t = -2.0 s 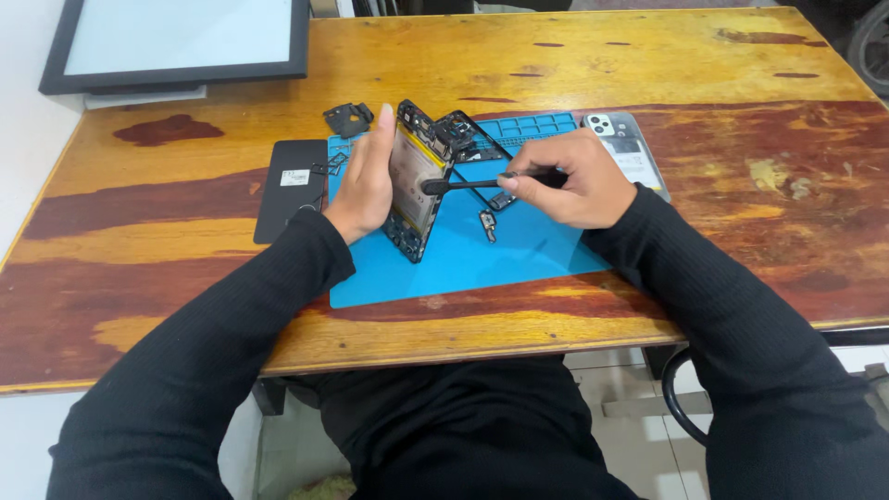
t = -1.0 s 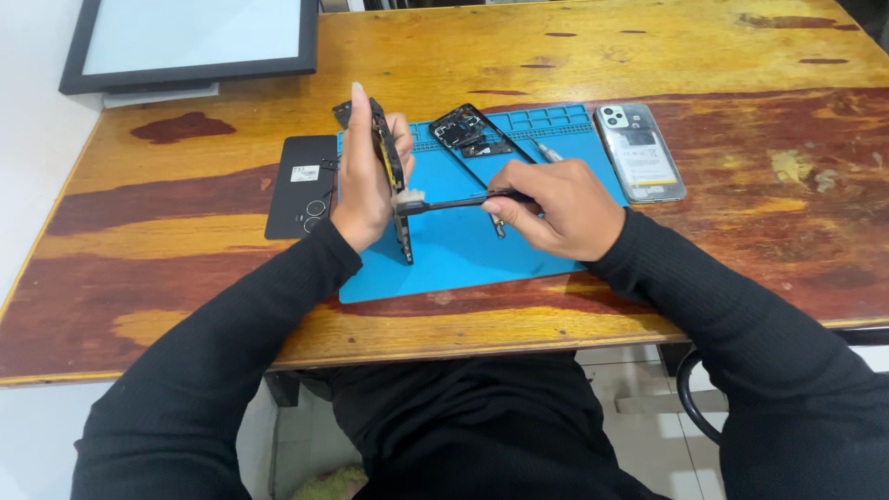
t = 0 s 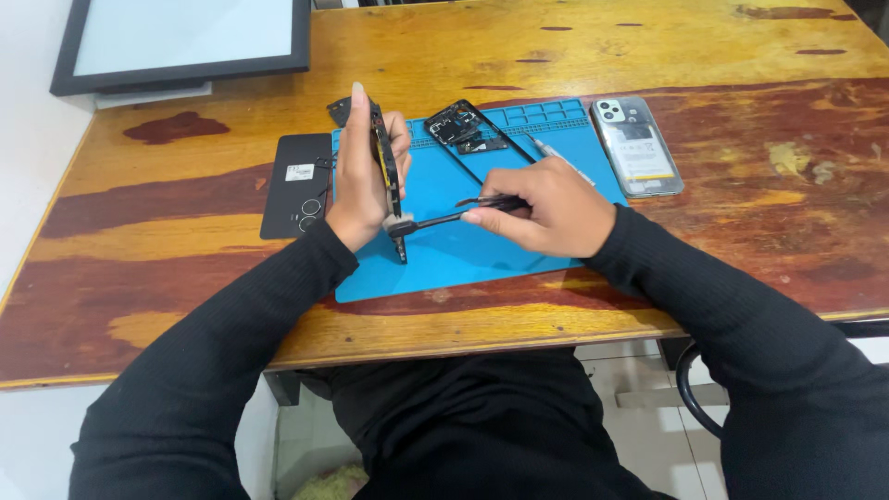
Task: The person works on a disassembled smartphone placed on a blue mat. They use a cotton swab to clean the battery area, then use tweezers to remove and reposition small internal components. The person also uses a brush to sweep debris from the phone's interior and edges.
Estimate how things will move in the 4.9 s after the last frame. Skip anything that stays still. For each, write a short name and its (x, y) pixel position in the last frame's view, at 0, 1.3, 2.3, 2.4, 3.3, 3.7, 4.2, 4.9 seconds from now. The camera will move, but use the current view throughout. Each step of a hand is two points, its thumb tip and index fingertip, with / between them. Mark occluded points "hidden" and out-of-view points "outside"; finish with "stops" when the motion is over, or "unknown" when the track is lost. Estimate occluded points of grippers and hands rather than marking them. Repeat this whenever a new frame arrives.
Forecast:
black cleaning brush: (456, 217) (461, 207) (456, 213) (456, 234) (457, 221) (454, 209) (457, 209) (470, 189)
right hand: (474, 224)/(495, 217) (481, 213)/(500, 213) (474, 228)/(499, 213) (467, 242)/(489, 221) (475, 226)/(498, 216) (469, 216)/(490, 209) (468, 215)/(492, 207) (481, 189)/(501, 177)

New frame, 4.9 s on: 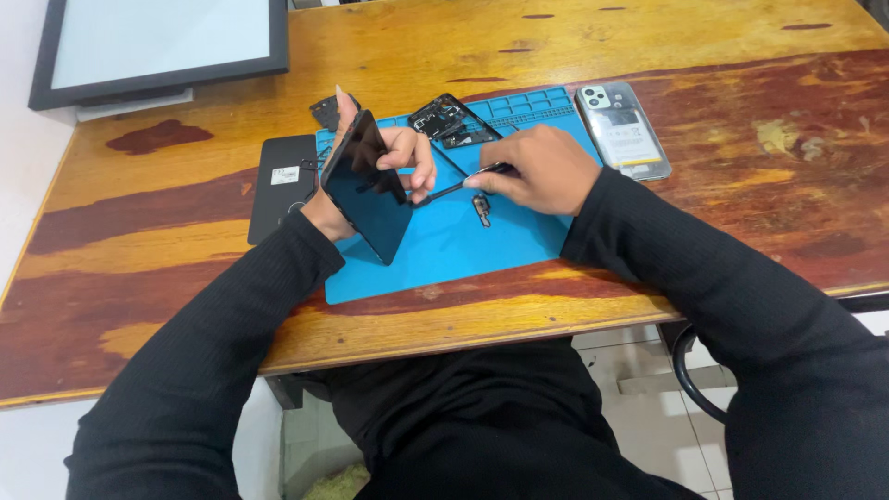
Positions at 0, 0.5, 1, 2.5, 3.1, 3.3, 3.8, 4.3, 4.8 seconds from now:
opened black smartphone: (365, 187) (367, 188) (370, 186) (376, 171) (370, 185) (372, 193) (376, 193) (367, 187) (369, 192)
black cleaning brush: (456, 187) (450, 208) (452, 208) (462, 186) (439, 227) (447, 199) (436, 216) (427, 254) (435, 230)
left hand: (323, 90)/(372, 171) (325, 99)/(379, 169) (318, 97)/(378, 174) (359, 86)/(394, 114) (338, 81)/(366, 133) (351, 83)/(371, 135) (357, 84)/(379, 131) (348, 76)/(371, 136) (354, 80)/(374, 144)
right hand: (467, 188)/(486, 175) (460, 211)/(490, 200) (459, 213)/(486, 198) (471, 189)/(498, 180) (452, 233)/(474, 218) (459, 206)/(477, 203) (448, 223)/(466, 215) (441, 261)/(459, 246) (448, 235)/(474, 221)

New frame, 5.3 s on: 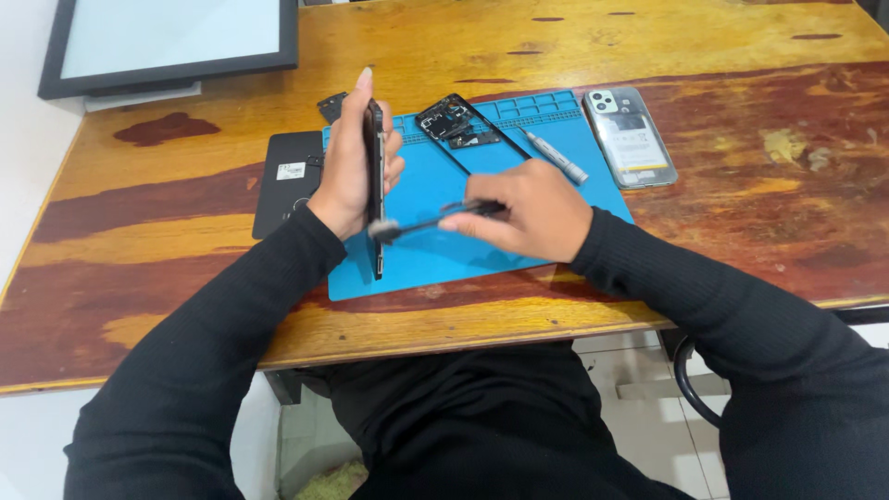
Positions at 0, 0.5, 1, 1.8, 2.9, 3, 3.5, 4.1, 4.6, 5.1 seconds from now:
opened black smartphone: (376, 187) (384, 189) (394, 201) (410, 217) (408, 221) (405, 221) (389, 220) stops
black cleaning brush: (436, 221) (433, 240) (453, 205) (472, 220) (480, 164) (472, 192) (461, 180) (469, 164) stops
left hand: (359, 73)/(382, 134) (370, 81)/(389, 136) (391, 98)/(401, 154) (406, 128)/(409, 193) (392, 124)/(440, 163) (393, 125)/(410, 190) (360, 117)/(396, 190) (393, 124)/(400, 197) stops
right hand: (449, 231)/(474, 219) (446, 253)/(472, 234) (465, 214)/(497, 209) (481, 218)/(527, 213) (485, 166)/(514, 191) (485, 191)/(508, 212) (475, 183)/(507, 200) (478, 167)/(503, 189) stops

